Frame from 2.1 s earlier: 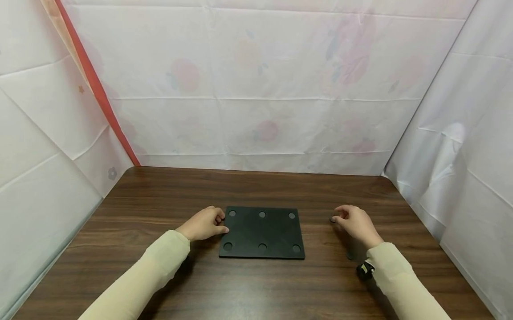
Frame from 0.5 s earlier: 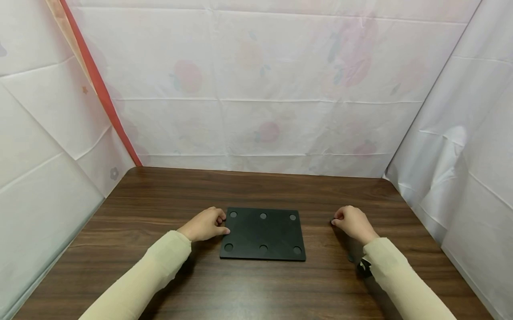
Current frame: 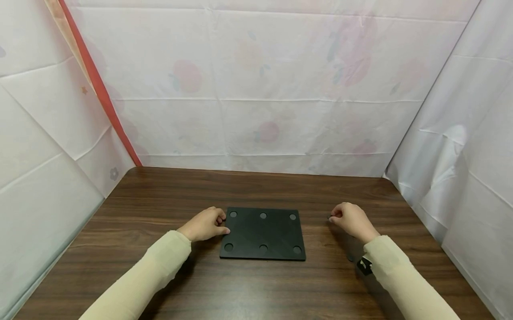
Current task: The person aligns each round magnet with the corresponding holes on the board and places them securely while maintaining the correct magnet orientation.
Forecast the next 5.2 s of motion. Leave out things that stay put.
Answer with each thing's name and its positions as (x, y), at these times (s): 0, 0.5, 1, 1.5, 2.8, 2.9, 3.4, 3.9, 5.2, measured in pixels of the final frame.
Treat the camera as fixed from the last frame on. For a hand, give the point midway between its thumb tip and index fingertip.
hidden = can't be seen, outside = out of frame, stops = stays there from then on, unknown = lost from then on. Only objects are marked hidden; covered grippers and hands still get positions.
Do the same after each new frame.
round dark gray magnet: (329, 219) (322, 214) (311, 211) (299, 212) (256, 226) (253, 228) (242, 233) (235, 240) (228, 247)
right hand: (325, 219) (316, 215) (307, 214) (295, 215) (250, 230) (246, 231) (235, 236) (227, 243) (220, 249)

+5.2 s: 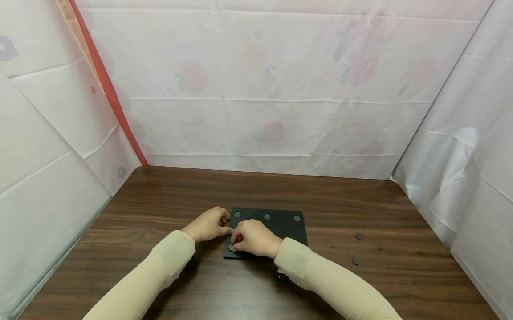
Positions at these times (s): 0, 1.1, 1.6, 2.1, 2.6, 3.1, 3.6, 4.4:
right hand: (224, 249) (223, 249) (222, 250) (231, 237) (266, 229) (303, 230) (335, 234) (347, 248)

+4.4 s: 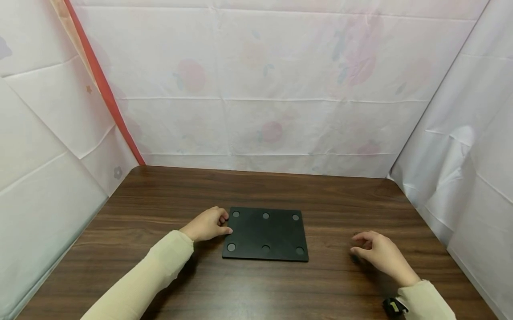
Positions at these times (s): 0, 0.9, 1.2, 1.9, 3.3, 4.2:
round dark gray magnet: (354, 260) (354, 260) (354, 259) (353, 259) (344, 248) (314, 234)
right hand: (345, 247) (347, 258) (348, 261) (349, 264) (340, 253) (310, 237)

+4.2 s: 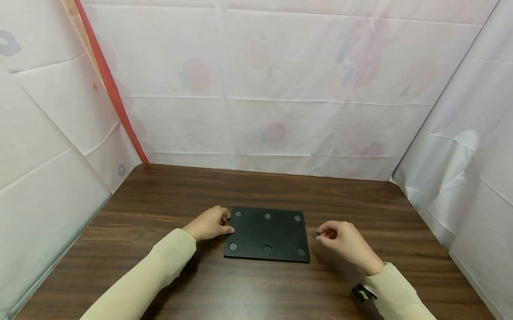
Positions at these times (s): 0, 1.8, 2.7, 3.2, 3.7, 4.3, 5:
round dark gray magnet: (316, 235) (268, 245) stops
right hand: (311, 238) (261, 247) (261, 250) (260, 251) (260, 250) (273, 239) (307, 222)

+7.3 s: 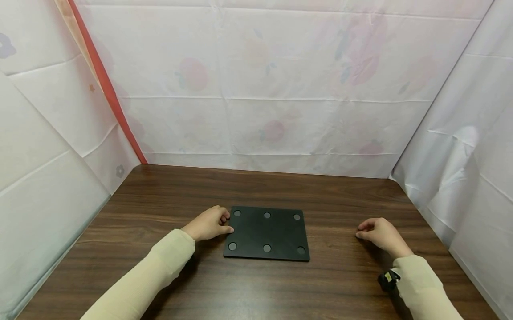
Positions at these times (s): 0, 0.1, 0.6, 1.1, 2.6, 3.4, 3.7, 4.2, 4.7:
round dark gray magnet: (358, 235) (358, 235) (359, 234) (358, 234) (341, 229) (318, 230) (309, 234) (301, 241) (300, 248)
right hand: (352, 234) (352, 234) (354, 238) (354, 238) (336, 232) (313, 233) (305, 236) (297, 244) (295, 251)

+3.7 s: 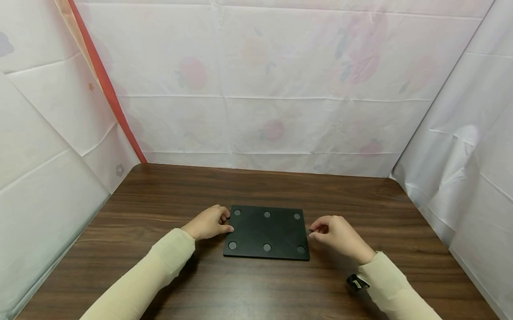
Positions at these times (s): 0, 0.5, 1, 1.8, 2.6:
round dark gray magnet: (309, 233) (301, 240) (300, 247) stops
right hand: (305, 235) (297, 243) (295, 250) stops

